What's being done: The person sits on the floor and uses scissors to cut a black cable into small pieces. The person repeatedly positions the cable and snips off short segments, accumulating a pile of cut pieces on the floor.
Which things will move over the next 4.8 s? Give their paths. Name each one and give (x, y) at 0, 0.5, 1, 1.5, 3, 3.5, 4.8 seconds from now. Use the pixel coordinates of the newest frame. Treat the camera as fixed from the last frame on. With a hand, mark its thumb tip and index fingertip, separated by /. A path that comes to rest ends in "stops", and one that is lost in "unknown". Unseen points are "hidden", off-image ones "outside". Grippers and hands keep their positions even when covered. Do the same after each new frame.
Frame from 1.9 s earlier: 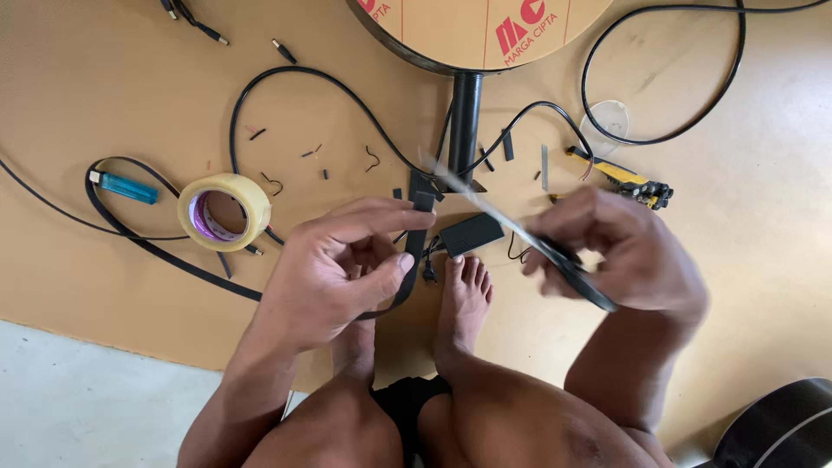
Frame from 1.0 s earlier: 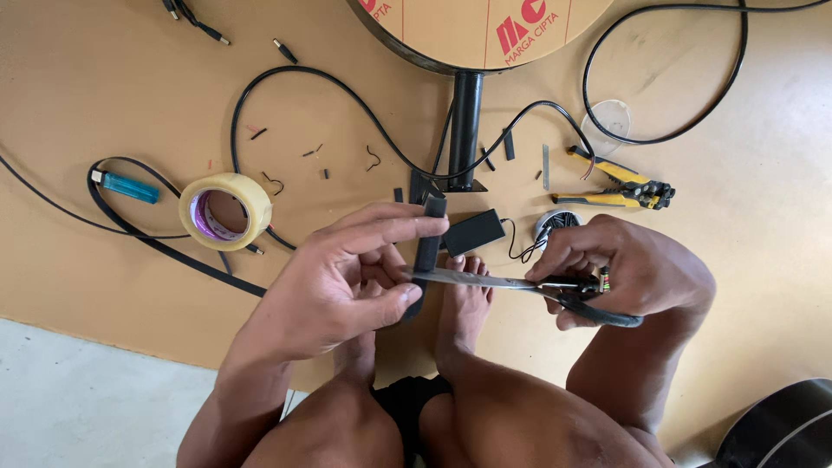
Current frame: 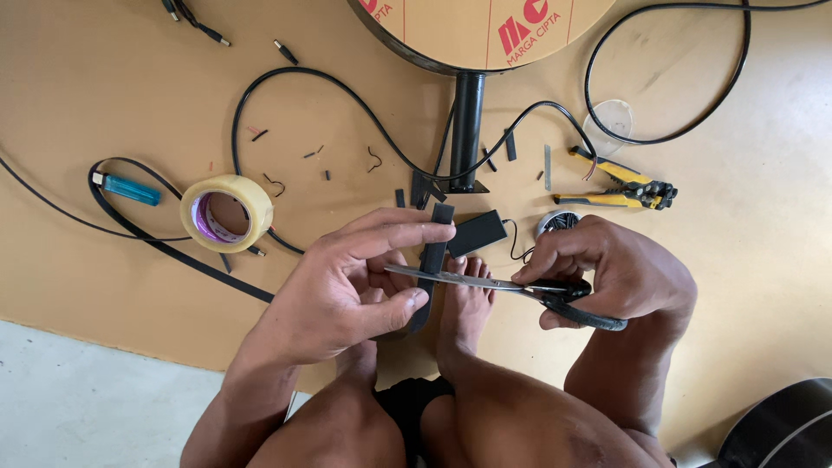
black-handled scissors: (517, 287) (515, 290) (569, 301) (524, 173) (454, 196) (455, 197) (461, 193)
left hand: (416, 296)/(449, 237) (422, 302)/(461, 239) (413, 297)/(443, 226) (427, 305)/(463, 242) (391, 218)/(397, 187) (406, 221)/(408, 192) (413, 242)/(415, 196)
right hand: (544, 328)/(517, 284) (546, 335)/(519, 291) (597, 350)/(548, 301) (490, 254)/(498, 188) (437, 228)/(447, 186) (434, 232)/(444, 184) (429, 250)/(449, 188)

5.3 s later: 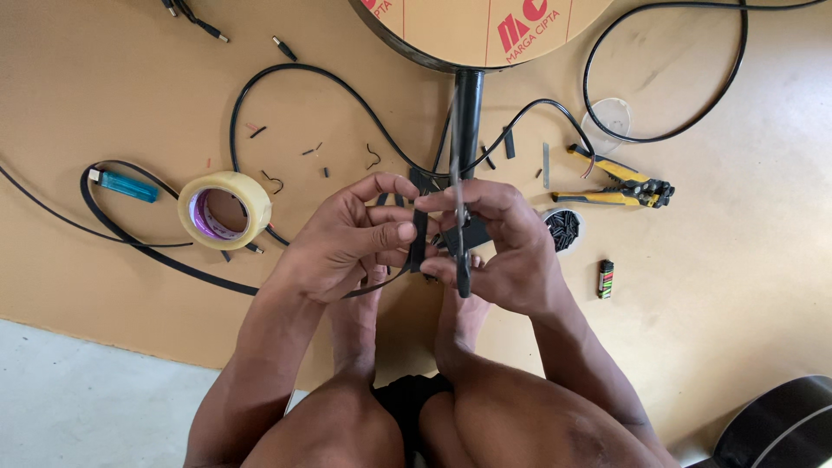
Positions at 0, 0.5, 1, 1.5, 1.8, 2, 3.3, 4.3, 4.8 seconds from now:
black-handled scissors: (460, 208) (469, 208) (473, 176) (550, 143) (563, 131) (562, 130) (534, 142) (523, 142) (485, 212)
long flat black cable strip: (198, 273) (199, 274) (198, 274) (199, 259) (203, 260) (204, 268) (206, 262) (205, 262) (198, 256)
left hand: (408, 234)/(409, 198) (413, 238)/(412, 202) (427, 253)/(427, 206) (442, 253)/(441, 203) (435, 236)/(443, 211) (434, 234)/(441, 217) (441, 253)/(437, 237) (436, 244)/(455, 222) (408, 233)/(429, 207)
right hand: (423, 275)/(452, 193) (421, 250)/(452, 190) (426, 252)/(446, 183) (477, 202)/(513, 149) (482, 201)/(523, 148) (479, 199)/(521, 147) (462, 218)/(500, 150) (464, 219)/(493, 144) (482, 269)/(473, 203)

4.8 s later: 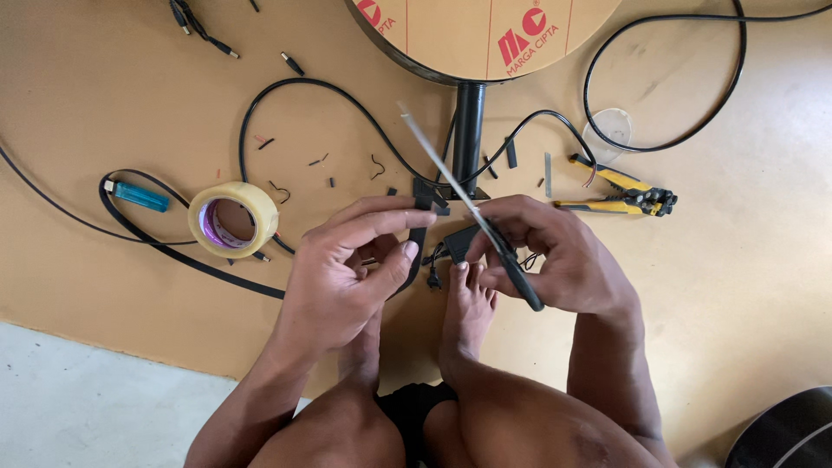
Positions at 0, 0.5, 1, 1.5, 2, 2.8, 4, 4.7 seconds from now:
black-handled scissors: (484, 224) (481, 188) (514, 213) (545, 278) (534, 279) (523, 284) (581, 227) (492, 186)
left hand: (408, 245)/(429, 220) (426, 261)/(449, 230) (420, 279)/(442, 220) (416, 281)/(439, 221) (419, 289)/(449, 230) (431, 295)/(464, 237) (413, 270)/(433, 210) (436, 284)/(465, 228)
right hand: (481, 279)/(472, 216) (442, 252)/(457, 203) (503, 260)/(517, 202) (577, 329)/(543, 277) (567, 322)/(532, 275) (555, 327)/(524, 278) (560, 289)/(557, 219) (445, 244)/(476, 196)

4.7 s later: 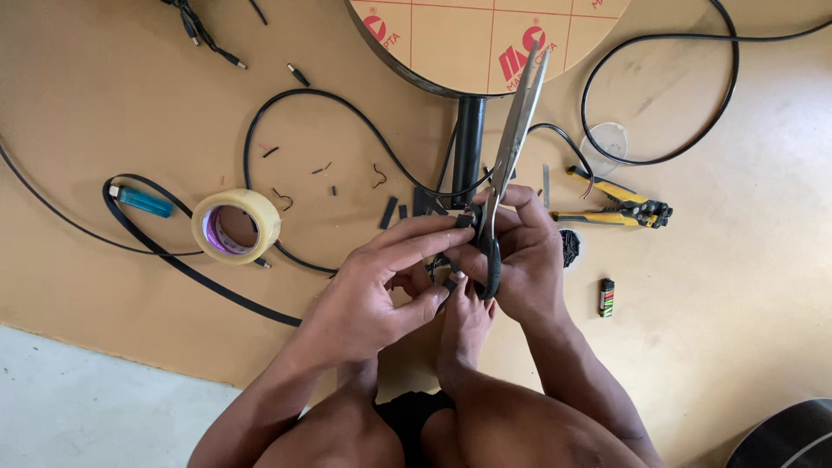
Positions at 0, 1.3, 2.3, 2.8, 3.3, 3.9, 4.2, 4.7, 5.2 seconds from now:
black-handled scissors: (495, 195) (468, 215) (455, 224) (454, 216) (458, 216) (511, 198) (507, 206) (509, 221) (513, 234)
long flat black cable strip: (214, 286) (218, 273) (217, 265) (216, 264) (218, 278) (218, 271) (217, 277) stops
left hand: (440, 290)/(470, 235) (420, 241)/(442, 230) (425, 221)/(423, 206) (428, 229)/(420, 197) (432, 257)/(424, 200) (442, 263)/(449, 246) (432, 253)/(434, 244) (439, 253)/(440, 246) (442, 254)/(443, 250)
right hand: (449, 251)/(480, 204) (451, 250)/(468, 202) (428, 253)/(443, 206) (431, 252)/(441, 201) (442, 252)/(450, 201) (459, 245)/(479, 191) (460, 238)/(485, 189) (459, 247)/(489, 197) (451, 250)/(478, 210)

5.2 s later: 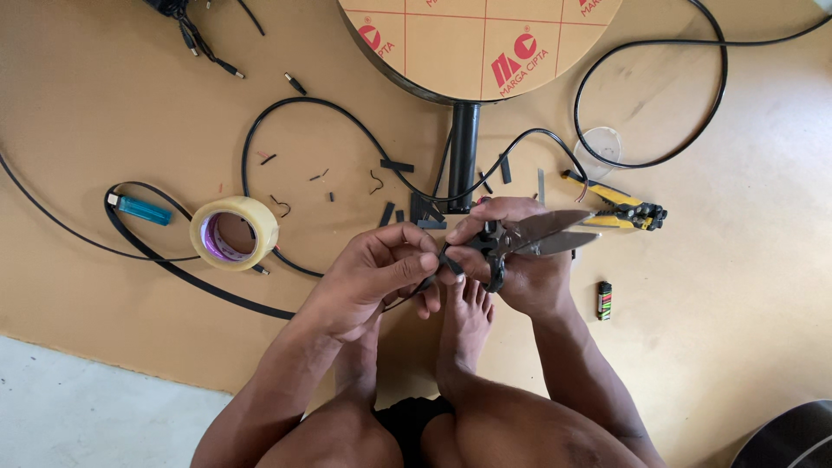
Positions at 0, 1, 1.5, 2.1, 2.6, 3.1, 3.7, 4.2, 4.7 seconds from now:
black-handled scissors: (507, 238) (520, 207) (532, 130) (521, 115) (520, 118) (553, 178) (539, 269) (533, 268) (527, 268)
long flat black cable strip: (213, 289) (211, 293) (208, 277) stops
left hand: (437, 259)/(438, 255) (439, 267)/(447, 251) (441, 204)/(456, 191) (449, 209)/(476, 180) (454, 229)/(474, 184) (438, 251)/(463, 185) (416, 271)/(449, 202) (426, 269)/(461, 204) (427, 274)/(467, 208)
right hand: (446, 255)/(472, 215) (465, 247)/(487, 193) (473, 168)/(506, 109) (467, 158)/(493, 104) (469, 166)/(492, 109) (531, 224)/(551, 160) (567, 320)/(542, 265) (563, 316)/(538, 266) (559, 317)/(534, 264)

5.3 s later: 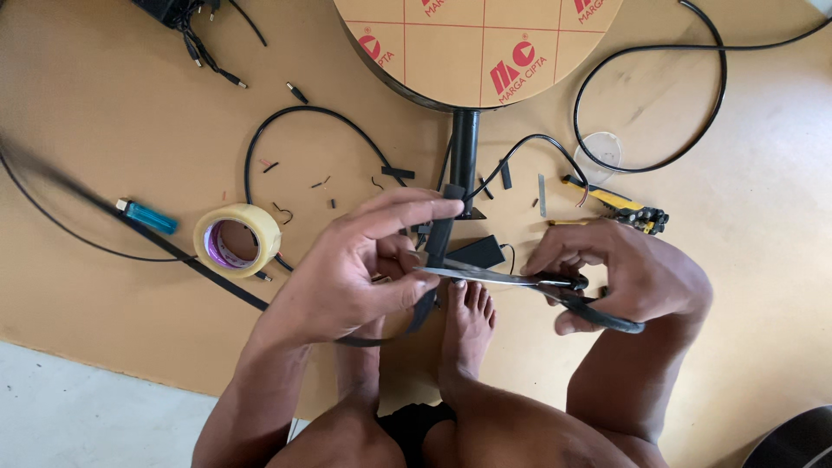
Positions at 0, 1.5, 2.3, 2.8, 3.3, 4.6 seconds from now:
black-handled scissors: (536, 282) (572, 179) (521, 291) (514, 292) (512, 289) (522, 190)
long flat black cable strip: (214, 277) (206, 268) (207, 269) (212, 269) (211, 268) (190, 266)
left hand: (426, 279)/(458, 210) (433, 301)/(476, 246) (422, 292)/(468, 232) (428, 297)/(478, 234) (427, 295)/(473, 232) (429, 251)/(460, 202)
right hand: (557, 333)/(527, 280) (512, 236)/(543, 179) (544, 344)/(524, 294) (539, 342)/(522, 292) (533, 336)/(519, 291) (475, 239)/(505, 196)

